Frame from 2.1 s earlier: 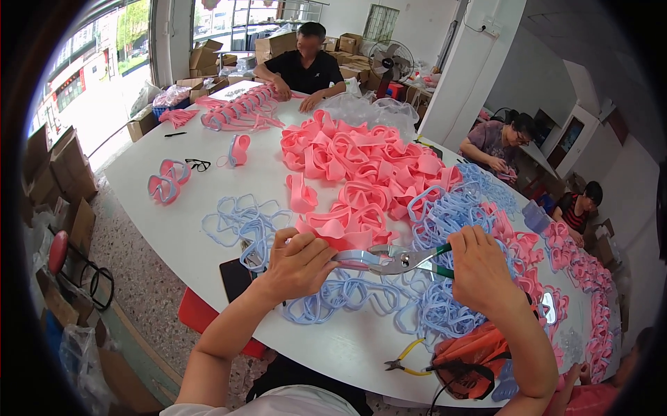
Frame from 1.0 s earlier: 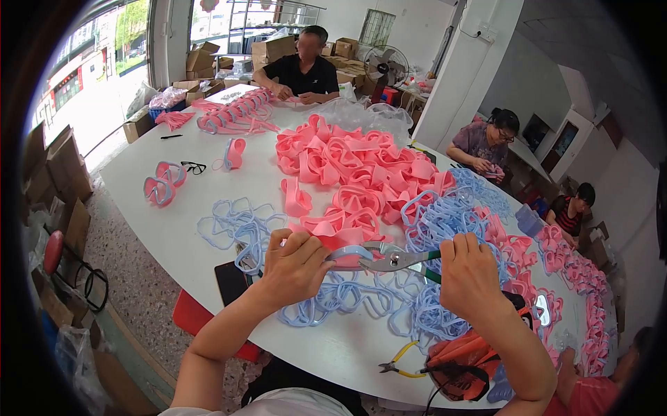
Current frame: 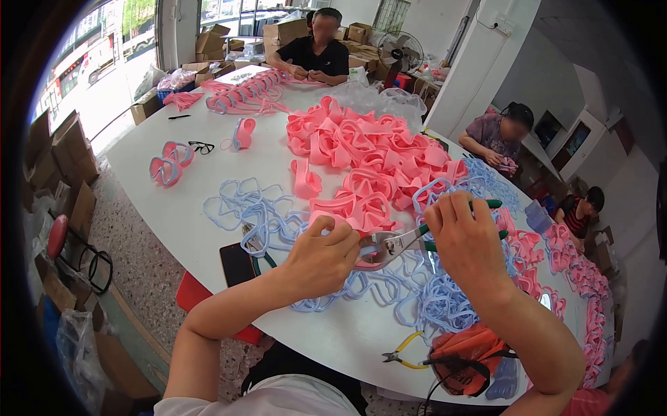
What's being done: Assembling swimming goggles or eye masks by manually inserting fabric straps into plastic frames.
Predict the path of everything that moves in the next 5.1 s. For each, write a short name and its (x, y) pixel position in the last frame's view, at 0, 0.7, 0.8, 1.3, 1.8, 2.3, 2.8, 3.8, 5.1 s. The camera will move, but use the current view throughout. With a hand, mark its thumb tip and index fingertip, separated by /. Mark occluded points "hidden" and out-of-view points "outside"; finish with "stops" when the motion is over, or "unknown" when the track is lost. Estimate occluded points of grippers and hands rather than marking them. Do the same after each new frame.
green-handled slip-joint pliers: (415, 239) (410, 245) (416, 243) (405, 248) (395, 247) (368, 330) stops
assembled pink and blue swim mask: (364, 254) (365, 257) (360, 252) (344, 254) (350, 252) (332, 234) (351, 287) (367, 276) (358, 247)
left hand: (349, 260)/(350, 250) (345, 260)/(347, 248) (341, 249)/(352, 234) (330, 231)/(339, 221) (334, 225)/(344, 216) (315, 201)/(321, 199) (357, 252)/(366, 249) (360, 263)/(374, 241) (352, 274)/(353, 270)
right hand: (449, 220)/(447, 212) (439, 228)/(442, 228) (447, 229)/(450, 228) (447, 248)/(444, 233) (434, 260)/(432, 242) (382, 345)/(394, 332) (370, 273)/(367, 271) (412, 269)/(403, 255) (382, 285)/(392, 267)

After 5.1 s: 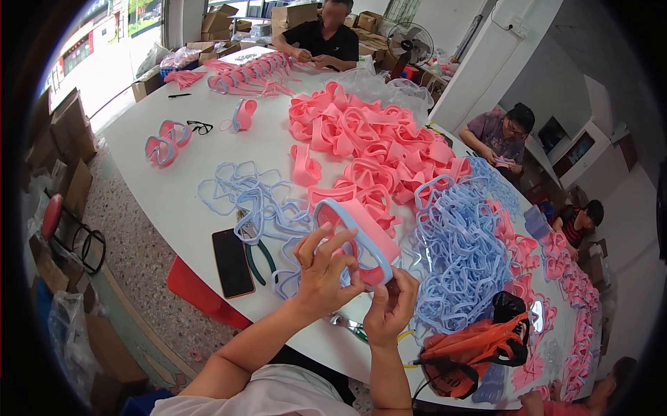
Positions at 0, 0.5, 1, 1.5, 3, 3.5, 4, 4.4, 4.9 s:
assembled pink and blue swim mask: (356, 242) (360, 240) (375, 240) (377, 256) hidden hidden hidden hidden hidden
pink silicone mask skirt: (330, 194) (330, 194) (330, 194) (330, 194) (330, 194) (330, 194) (330, 194) (344, 200) (333, 204)
left hand: (349, 270)/(350, 267) (354, 273)/(355, 268) (343, 281)/(348, 271) (336, 255)/(342, 239) (319, 265)/(317, 243) (193, 186)/(207, 114) (121, 235)/(109, 167) (125, 250)/(103, 200) (257, 240)/(255, 231)
right hand: (380, 284)/(391, 267) (385, 283)/(395, 265) (406, 285)/(416, 266) (405, 288)/(424, 272) (530, 291)/(530, 276) (532, 415)/(555, 413) unknown

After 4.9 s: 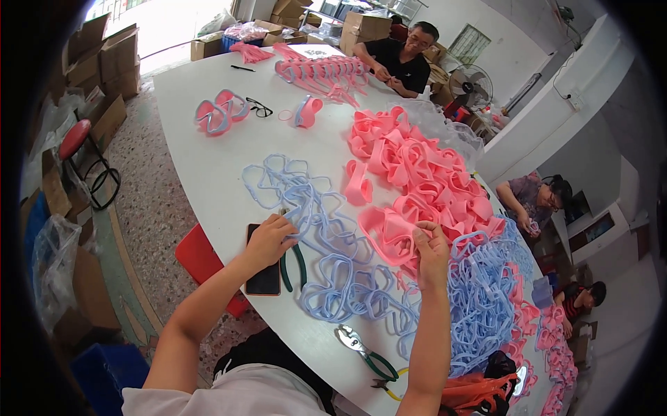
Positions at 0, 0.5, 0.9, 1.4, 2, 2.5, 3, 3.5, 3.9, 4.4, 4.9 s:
pink silicone mask skirt: (389, 235) (400, 254) (398, 284) (375, 290) (382, 285) (388, 295) (349, 274) (366, 292) (371, 295) (381, 304) (385, 304)
light blue plastic mask frame: (298, 220) (375, 247) (386, 266) (401, 291) (424, 300) (430, 292) (428, 293) (370, 299) (370, 297) (379, 304) (383, 303)
left hand: (296, 243)/(297, 234) (375, 290)/(377, 276) (369, 300)/(374, 282) (337, 262)/(360, 268) (352, 274)/(366, 259) (386, 346)/(383, 287) (353, 269)/(364, 258) (348, 280)/(362, 276) (337, 270)/(349, 276) (339, 272)/(351, 273) (350, 282)/(360, 280)
right hand: (414, 230)/(416, 223) (405, 271)/(418, 253) (411, 289)/(411, 281) (431, 294)/(420, 292) (437, 306)/(424, 292) (408, 311)/(396, 293) (443, 299)/(430, 304) (395, 303)/(389, 295) (392, 312)/(388, 290) (401, 332)/(400, 295) (406, 310)/(413, 299)

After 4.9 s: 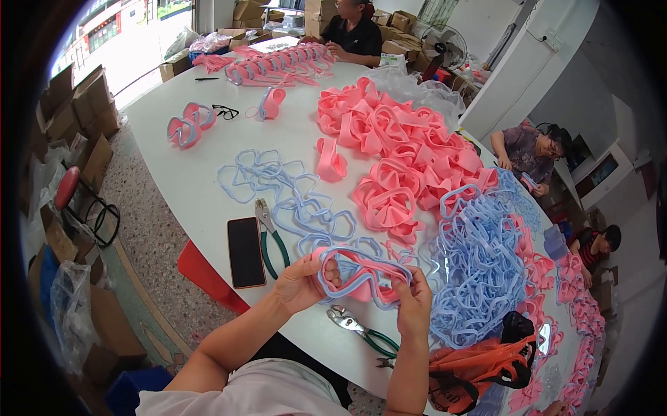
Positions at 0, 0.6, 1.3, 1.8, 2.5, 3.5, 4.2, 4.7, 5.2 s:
pink silicone mask skirt: (360, 277) (363, 279) (361, 281) (369, 280) (372, 282) (378, 290) (364, 284) (366, 292) (363, 296)
light blue plastic mask frame: (364, 277) (365, 277) (362, 279) (369, 279) (372, 279) (378, 287) (364, 281) (366, 288) (364, 292)
left hand: (315, 258)/(329, 256) (334, 260)/(338, 246) (335, 257)/(340, 245) (330, 252)/(337, 242) (337, 256)/(346, 246) (345, 262)/(351, 253) (329, 256)/(337, 247) (334, 266)/(343, 256) (348, 320)/(358, 259)
right hand: (390, 280)/(397, 268) (405, 285)/(399, 266) (391, 280)/(397, 273) (424, 289)/(411, 262) (359, 315)/(371, 275) (352, 302)/(370, 279) (410, 304)/(406, 275) (393, 287)/(399, 266) (385, 289)/(386, 273)

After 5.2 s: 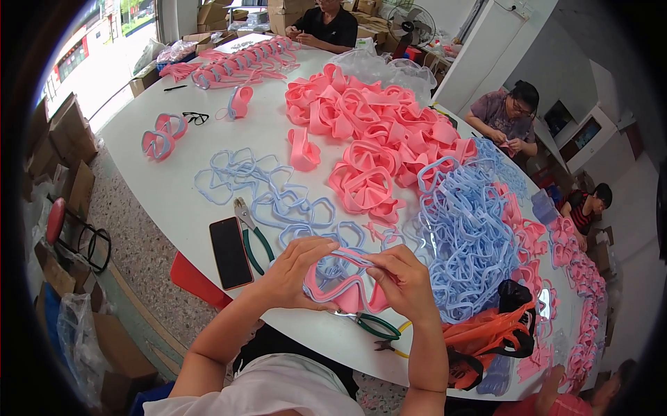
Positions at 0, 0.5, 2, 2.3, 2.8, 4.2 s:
pink silicone mask skirt: (347, 281) (351, 288) (322, 265) (372, 295) (371, 297) (363, 300)
light blue plastic mask frame: (347, 277) (351, 283) (328, 263) (371, 292) (369, 294) (362, 298)
clear mask lens: hidden hidden (527, 365) (493, 354) (361, 294) (361, 295)
left hand: (336, 306)/(336, 243) (341, 301)/(339, 252) (304, 269)/(293, 225) (356, 306)/(348, 253) (362, 313)/(355, 270) (354, 324)/(345, 309)
right hand: (369, 271)/(367, 255) (372, 273)/(369, 256) (521, 379)/(528, 383) (482, 333)/(495, 320) (391, 309)/(385, 286) (380, 300)/(389, 275)

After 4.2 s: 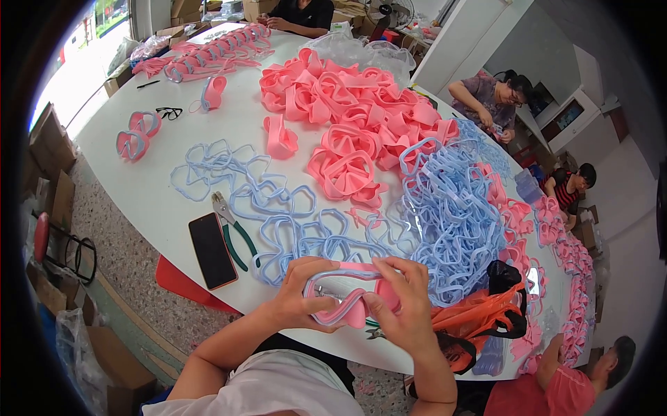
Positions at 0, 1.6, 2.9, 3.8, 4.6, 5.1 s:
pink silicone mask skirt: (351, 292) (353, 264) (349, 255) (347, 270) (342, 275) (349, 276)
light blue plastic mask frame: (350, 290) (355, 260) (349, 251) (347, 265) (342, 271) (349, 278)
clear mask lens: (349, 287) (354, 256) (349, 246) (349, 261) (342, 266) (349, 273)
left hand: (344, 317)/(333, 303) (326, 253)/(328, 235) (317, 242)/(321, 219) (318, 289)/(331, 251) (319, 298)/(326, 270) (321, 296)/(328, 282)
right hand: (369, 291)/(377, 265) (382, 280)/(388, 266) (388, 259)/(386, 249) (393, 266)/(387, 255) (385, 282)/(392, 265) (393, 274)/(390, 256)

